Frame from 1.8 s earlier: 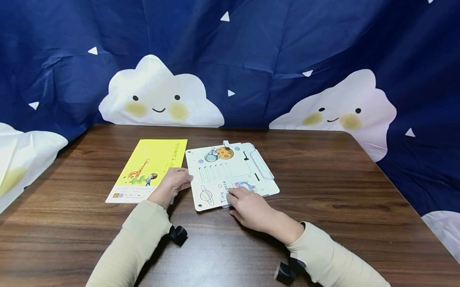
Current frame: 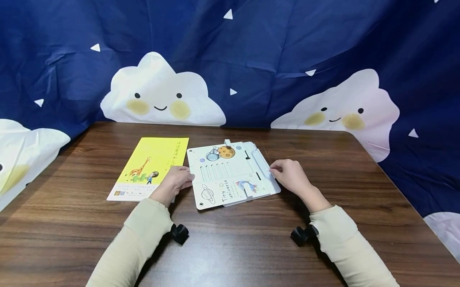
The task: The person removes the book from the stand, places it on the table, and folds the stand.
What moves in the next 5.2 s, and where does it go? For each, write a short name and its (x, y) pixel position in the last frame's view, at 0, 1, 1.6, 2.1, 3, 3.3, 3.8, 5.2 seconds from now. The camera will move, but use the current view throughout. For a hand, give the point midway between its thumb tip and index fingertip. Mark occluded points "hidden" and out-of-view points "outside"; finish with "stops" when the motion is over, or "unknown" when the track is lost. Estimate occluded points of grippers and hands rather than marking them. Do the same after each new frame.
left hand: (201, 176) (200, 176) (200, 175) (200, 175) (201, 170) (202, 169) (204, 165) (205, 162)
right hand: (275, 170) (270, 175) (268, 177) (268, 178) (268, 177) (269, 177) (269, 178) (261, 174)

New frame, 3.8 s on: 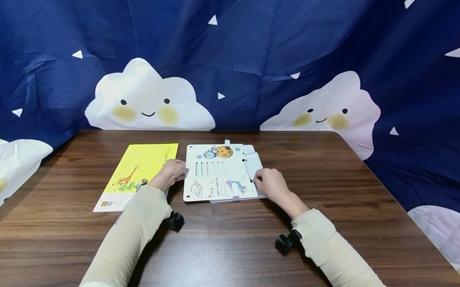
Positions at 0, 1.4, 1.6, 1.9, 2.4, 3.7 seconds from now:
right hand: (259, 180) (252, 177) (240, 185) (238, 191) (238, 191) (234, 144)

